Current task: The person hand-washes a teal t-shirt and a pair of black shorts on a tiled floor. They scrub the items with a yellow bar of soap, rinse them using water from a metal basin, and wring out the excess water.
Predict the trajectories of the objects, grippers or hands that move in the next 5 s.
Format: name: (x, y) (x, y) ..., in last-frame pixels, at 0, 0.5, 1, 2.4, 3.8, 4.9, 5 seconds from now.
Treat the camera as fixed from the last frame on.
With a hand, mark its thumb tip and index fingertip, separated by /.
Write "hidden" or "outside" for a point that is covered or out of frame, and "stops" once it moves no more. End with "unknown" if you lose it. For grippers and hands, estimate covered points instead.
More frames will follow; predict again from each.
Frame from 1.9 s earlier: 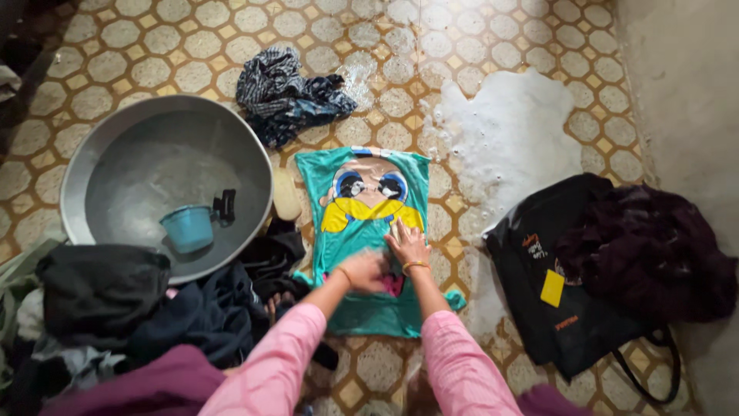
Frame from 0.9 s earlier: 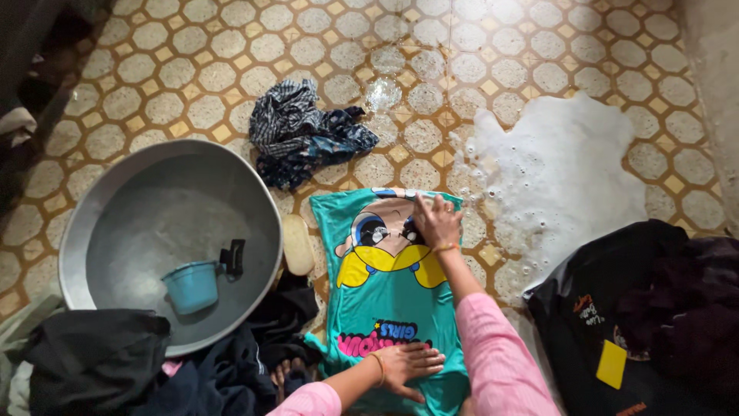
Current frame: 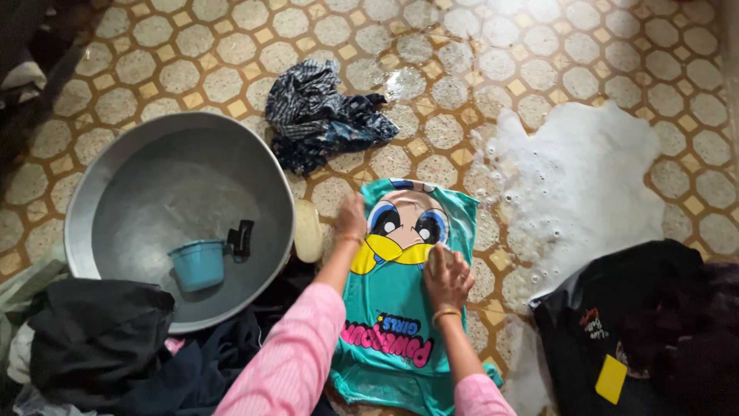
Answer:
teal cartoon t-shirt: (402, 289) (402, 317) (411, 311) (389, 343) (407, 297) (299, 153) (293, 160)
oval scrub brush: (442, 263) (444, 239) (458, 221) (522, 235) stops
left hand: (364, 202)/(362, 200) (412, 359)/(397, 353) (415, 348)/(401, 347) (424, 286)/(412, 283) (404, 276)/(396, 272) (300, 157)/(268, 147) (302, 179)/(291, 176)
right hand: (424, 266)/(437, 245) (430, 245)/(433, 230) (446, 223)/(451, 206) (434, 283)/(429, 290) (408, 282)/(413, 277) (405, 282)/(411, 269) (402, 303)/(406, 294)

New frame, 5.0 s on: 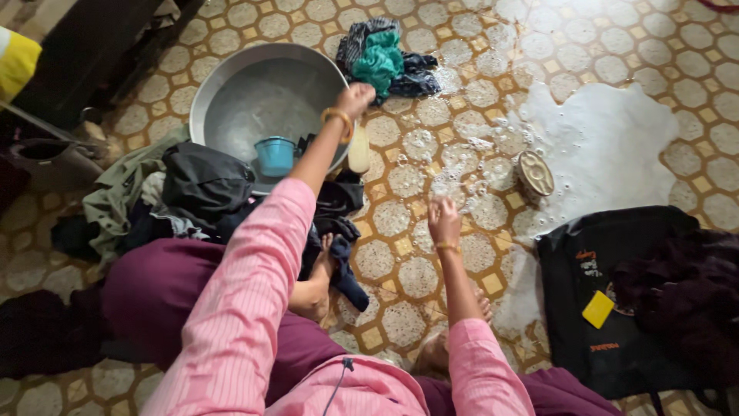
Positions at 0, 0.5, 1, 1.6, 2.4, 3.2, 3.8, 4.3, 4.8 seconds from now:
oval scrub brush: (535, 174) (535, 174) (535, 174) (535, 174) (535, 174) (535, 174) (535, 174) (535, 174) (550, 184)
black shorts with white piping: (341, 199) (342, 194) (348, 206) (365, 186) (526, 121) (464, 195) (463, 185) (463, 189) (467, 195)
left hand: (375, 94)/(366, 93) (348, 234)/(349, 224) (368, 193)/(360, 188) (385, 156)/(380, 156) (473, 57)/(467, 53) (327, 238)/(323, 235) (417, 205)/(426, 188) (417, 234)/(433, 212) (415, 239)/(434, 216)
right hand: (429, 205)/(433, 200) (403, 249)/(404, 248) (401, 248)/(404, 244) (341, 281)/(343, 273) (568, 172)/(581, 178) (491, 220)/(495, 220) (449, 217)/(456, 220) (506, 200)/(509, 202) (551, 180)/(555, 185)

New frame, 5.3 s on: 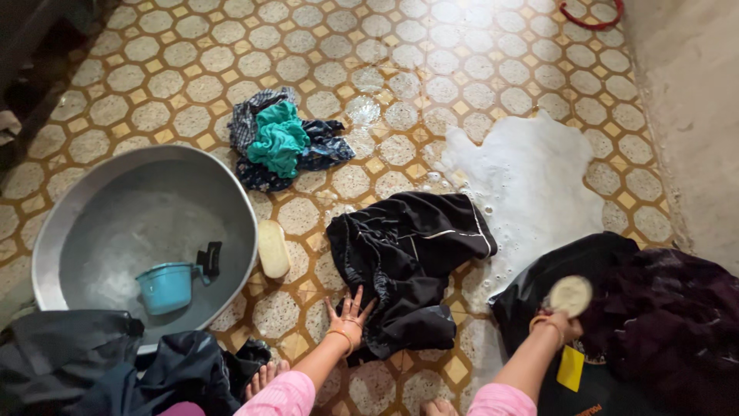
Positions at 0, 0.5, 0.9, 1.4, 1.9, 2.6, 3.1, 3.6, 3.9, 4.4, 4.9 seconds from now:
black shorts with white piping: (404, 263) (410, 262) (415, 268) (429, 277) (361, 292) (458, 354) (458, 194) (448, 146) (416, 245) stops
left hand: (360, 334)/(374, 299) (360, 335)/(370, 306) (365, 288)/(362, 279) (414, 194)/(405, 201) (379, 180)/(306, 180) (327, 323)/(303, 279) (345, 118)/(350, 94) (308, 174)/(325, 147) (310, 334)/(312, 302) (334, 293)/(342, 281) (334, 284)/(337, 284)
right hand: (583, 310)/(590, 320) (349, 258)/(357, 251) (362, 298)/(367, 284) (469, 267)/(480, 244) (511, 352)/(534, 320) (700, 354)/(684, 333) (702, 176)/outside (561, 245)/(568, 238) (433, 358)/(444, 355) (422, 340)/(428, 329) (422, 341)/(423, 332)

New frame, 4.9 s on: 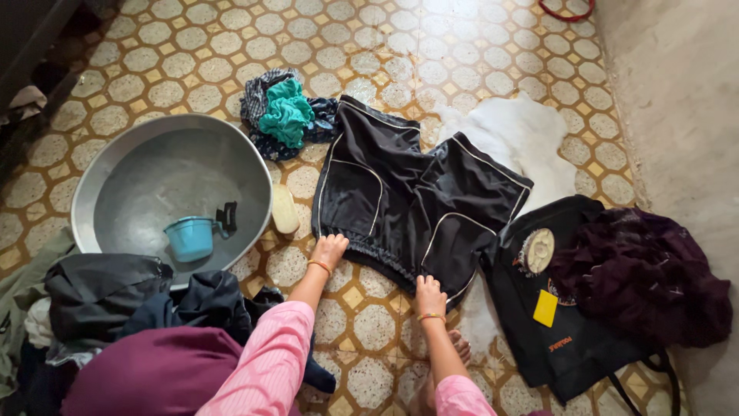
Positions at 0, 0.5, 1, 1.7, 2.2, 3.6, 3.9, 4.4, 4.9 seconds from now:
black shorts with white piping: (413, 202) (415, 201) (397, 212) (403, 221) (401, 216) (404, 210) stops
yellow soap bar: (545, 307) (545, 307) (545, 307) (554, 300) (521, 249) (402, 249) stops
blue plastic mug: (191, 238) (191, 238) (191, 238) (191, 238) (191, 238) (210, 181) (332, 193) (383, 298) (314, 192)
left hand: (342, 242)/(345, 242) (339, 241)/(340, 246) (341, 255)/(337, 247) (383, 294)/(375, 263) (378, 293)/(372, 263) (236, 196)/(236, 199) (327, 217)/(325, 219) (404, 302)/(403, 294) (334, 185)/(313, 185)
right hand: (419, 289)/(421, 280) (416, 294)/(417, 284) (423, 261)/(425, 264) (541, 300)/(567, 303) (530, 255)/(528, 251) (432, 261)/(427, 262) (430, 262)/(424, 263) (419, 257)/(408, 255) (405, 240)/(406, 241)

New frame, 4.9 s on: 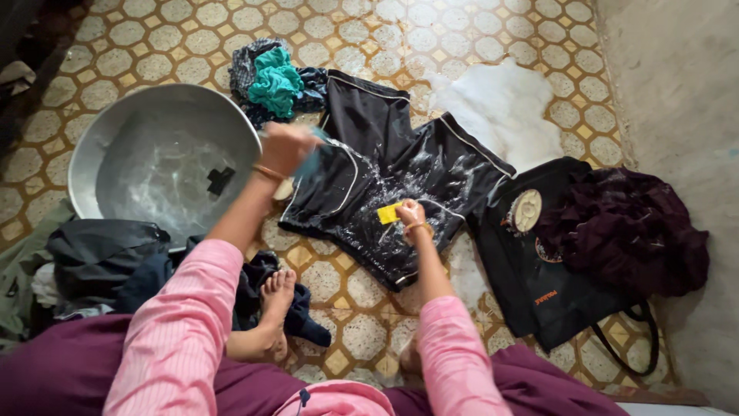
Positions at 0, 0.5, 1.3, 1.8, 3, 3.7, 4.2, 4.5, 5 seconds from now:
yellow soap bar: (389, 214) (394, 212) (448, 192) (442, 202) (378, 230) (385, 210) (332, 200) (335, 201) (338, 200)
blue plastic mug: (305, 156) (141, 137) (141, 137) (141, 137) (141, 137) (141, 137) (141, 137) (136, 127) (136, 133)
left hand: (321, 145)/(301, 145) (315, 188)/(313, 187) (369, 245)/(340, 210) (366, 245)/(337, 210) (367, 248)/(338, 210) (372, 264)/(369, 261) (237, 147)/(230, 144) (147, 138)/(129, 116) (144, 143)/(144, 143)
right hand: (396, 204)/(397, 205) (390, 217)/(386, 208) (430, 195)/(438, 184) (429, 203)/(441, 194) (376, 236)/(374, 222) (378, 221)/(376, 213) (335, 211)/(333, 189) (340, 219)/(342, 201) (337, 223)/(337, 200)

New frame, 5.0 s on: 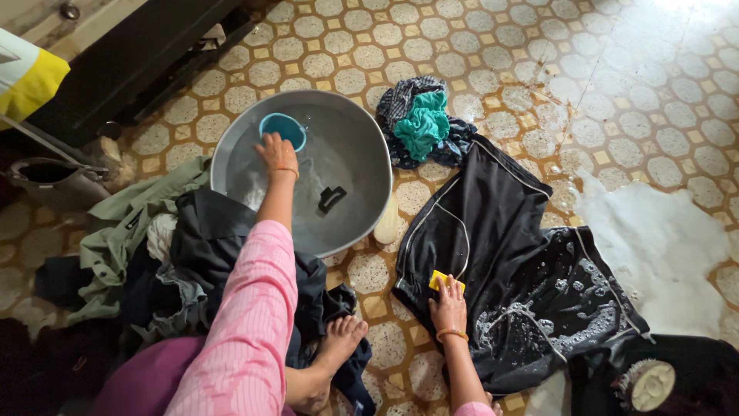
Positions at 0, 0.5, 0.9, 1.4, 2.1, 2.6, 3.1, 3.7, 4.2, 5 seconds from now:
yellow soap bar: (446, 283) (448, 289) (449, 300) (452, 304) (452, 304) (445, 293) (491, 234) (468, 238) (470, 239) (438, 224)
blue plastic mug: (282, 133) (294, 178) (295, 155) (432, 266) (357, 198) (268, 165) stops
left hand: (286, 147)/(285, 146) (289, 167)/(286, 173) (307, 180)/(308, 182) (418, 275)/(416, 273) (398, 206)/(385, 189) (421, 258)/(419, 248) (416, 292)/(418, 262) stops
right hand: (430, 300)/(440, 276) (432, 304)/(442, 286) (441, 304)/(451, 292) (467, 274)/(459, 267) (465, 258)/(466, 263) (442, 299)/(442, 281) (467, 239)/(475, 226) (453, 246)/(453, 232) (457, 245)/(468, 232) (421, 235)/(423, 219)

